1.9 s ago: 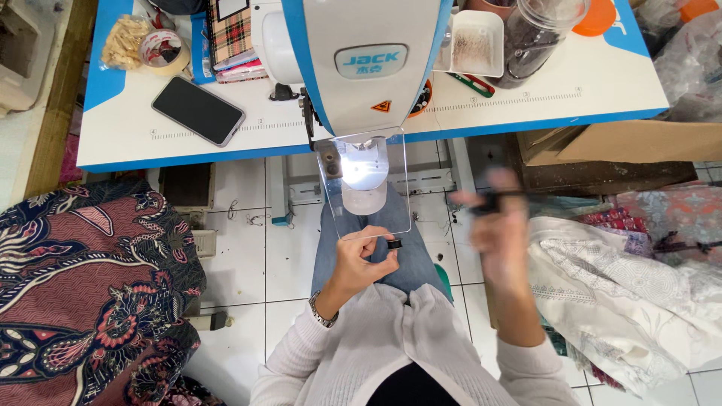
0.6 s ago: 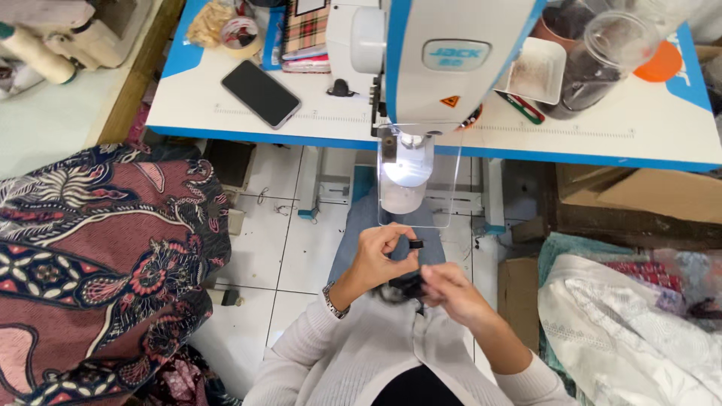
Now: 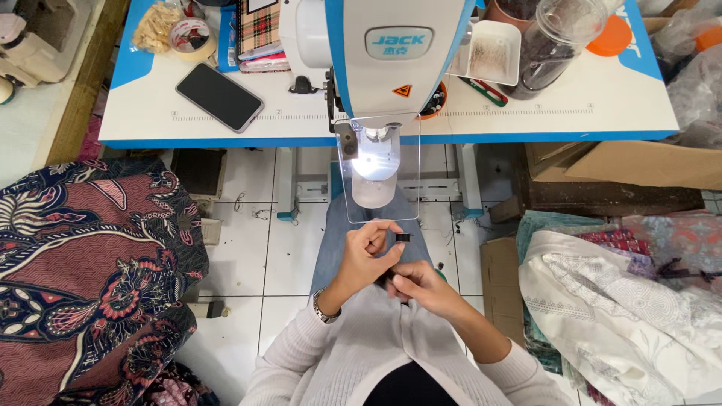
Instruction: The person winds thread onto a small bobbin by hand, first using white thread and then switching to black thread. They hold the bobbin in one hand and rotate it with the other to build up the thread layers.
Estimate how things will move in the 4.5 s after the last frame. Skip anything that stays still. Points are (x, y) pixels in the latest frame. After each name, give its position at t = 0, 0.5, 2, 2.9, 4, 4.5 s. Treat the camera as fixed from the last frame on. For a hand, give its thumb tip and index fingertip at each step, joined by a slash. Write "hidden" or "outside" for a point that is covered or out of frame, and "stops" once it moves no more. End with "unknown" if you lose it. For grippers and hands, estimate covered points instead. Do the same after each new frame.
small bobbin of black thread: (402, 237) (390, 236) (414, 245) (409, 242) stops
tangled clump of black thread: (386, 279) (560, 211) (430, 232) (687, 250) (582, 244) (450, 264)
right hand: (405, 270)/(400, 277) (599, 214)/(575, 229) (464, 245)/(439, 239) (714, 259)/(698, 256) (612, 249)/(596, 250) (494, 250)/(489, 264)

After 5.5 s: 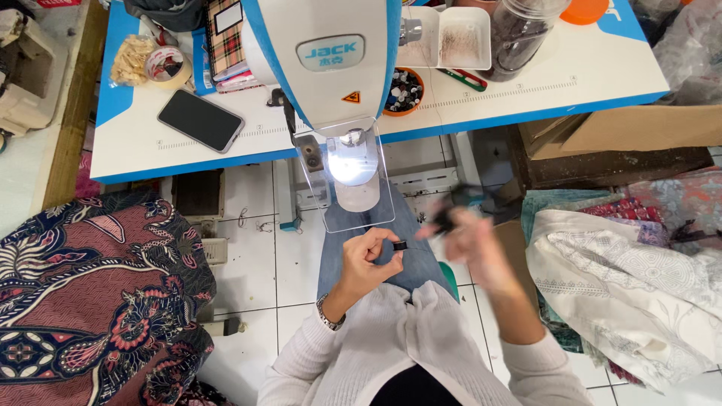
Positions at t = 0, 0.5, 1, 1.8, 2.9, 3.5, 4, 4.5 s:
small bobbin of black thread: (399, 245) (395, 244) (392, 243) (400, 245) (396, 244) (395, 243) (395, 244) (382, 239)
tangled clump of black thread: (446, 219) (624, 206) (539, 217) (431, 230) (506, 200) (694, 226) (684, 223) (634, 219)
left hand: (398, 253)/(392, 240) (395, 252)/(389, 238) (394, 249)/(387, 236) (400, 253)/(392, 240) (396, 252)/(389, 238) (396, 250)/(389, 236) (396, 251)/(390, 236) (383, 247)/(377, 232)
right hand: (488, 231)/(451, 223) (618, 231)/(588, 198) outside (470, 242)/(430, 230) (548, 227)/(525, 207) (673, 234)/(654, 210) (680, 230)/(665, 221) (613, 232)/(601, 240)

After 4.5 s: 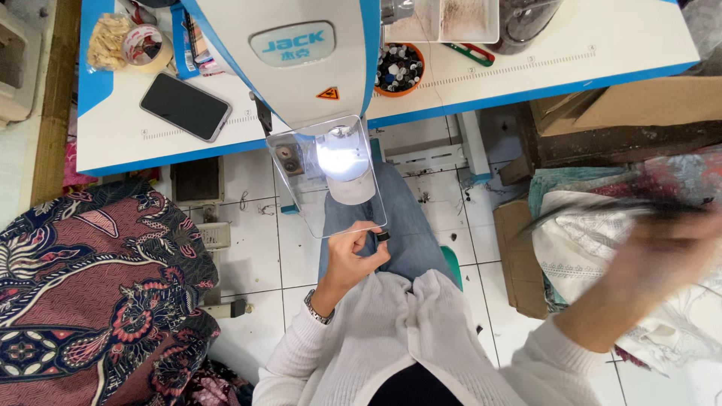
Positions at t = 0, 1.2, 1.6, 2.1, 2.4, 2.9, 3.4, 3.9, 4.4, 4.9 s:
tangled clump of black thread: (666, 212) (558, 203) (398, 254) (539, 178) (393, 263) (441, 218) (405, 253) (411, 254) stops
right hand: (640, 227)/(626, 236) (605, 209)/(590, 221) (417, 245)/(403, 245) (537, 206)/(524, 185) (414, 249)/(420, 269) (423, 244)/(430, 233) (393, 270)/(398, 235) (502, 201)/(497, 220) (514, 201)/(518, 233) (518, 217)/(505, 231)

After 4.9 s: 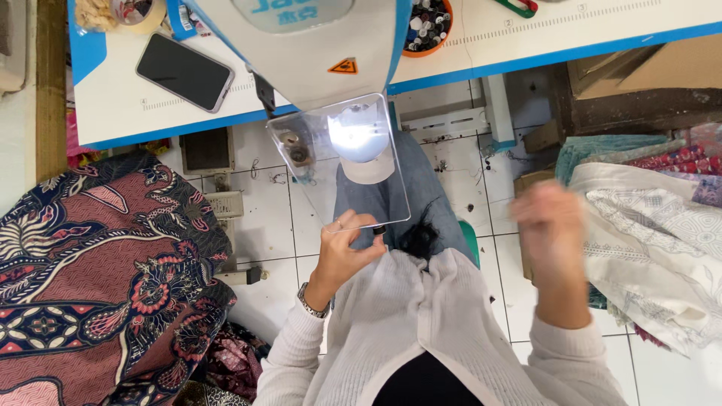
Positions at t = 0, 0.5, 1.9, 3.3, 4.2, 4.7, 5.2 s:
small bobbin of black thread: (379, 230) (372, 227) (389, 231) (385, 239) (384, 238) (385, 238) (394, 235)
thin loop of black thread: hidden hidden hidden (554, 174) (628, 228) (459, 243) (470, 223)
right hand: (534, 204)/(519, 219) (522, 197)/(527, 217) (411, 252)/(415, 255) (569, 219)/(546, 167) (640, 215)/(620, 228) (498, 239)/(505, 259) (424, 245)/(437, 266)

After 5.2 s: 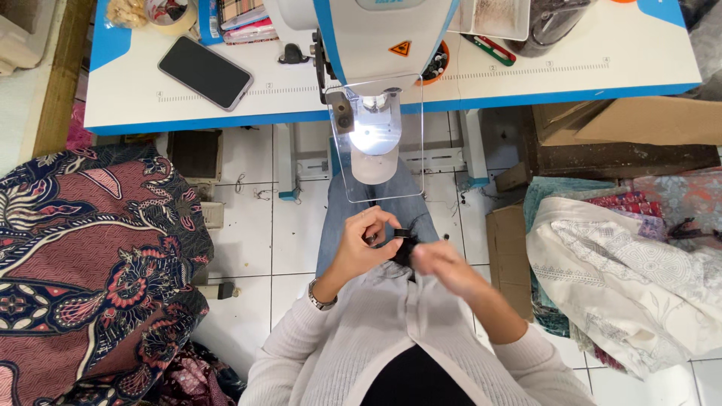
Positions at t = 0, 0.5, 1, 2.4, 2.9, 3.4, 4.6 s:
thin loop of black thread: (472, 226) (484, 207) (497, 187) (686, 212) (684, 215) (636, 206) (621, 195)
right hand: (426, 246)/(435, 269) (458, 233)/(436, 228) (518, 220)/(494, 186) (679, 217)/(678, 204) (676, 220)/(644, 221) (663, 224)/(636, 227) (609, 218)/(609, 178)

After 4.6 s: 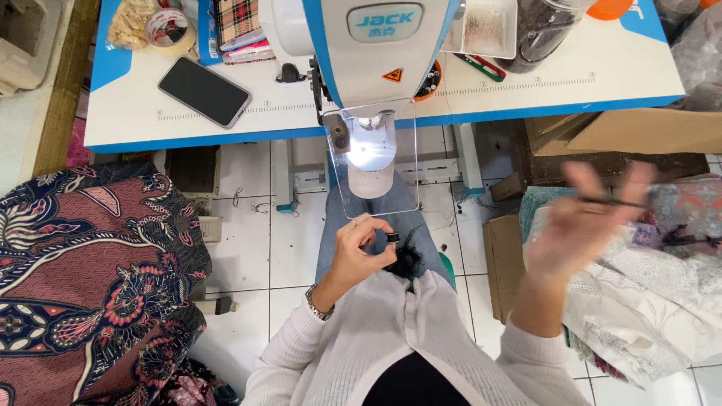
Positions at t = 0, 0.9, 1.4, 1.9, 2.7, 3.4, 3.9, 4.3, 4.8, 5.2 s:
thin loop of black thread: (609, 202) (638, 228) (581, 225) (510, 231) (504, 195) (424, 271) (420, 267) (432, 229) (434, 229) (569, 191)
right hand: (599, 225)/(597, 185) (664, 234)/(625, 231) (615, 237)/(594, 243) (560, 225)/(554, 229) (537, 221)/(502, 193) (459, 255)/(452, 270) (459, 249)/(449, 259) (455, 238)/(442, 235) (456, 243)/(450, 231) (563, 209)/(545, 187)

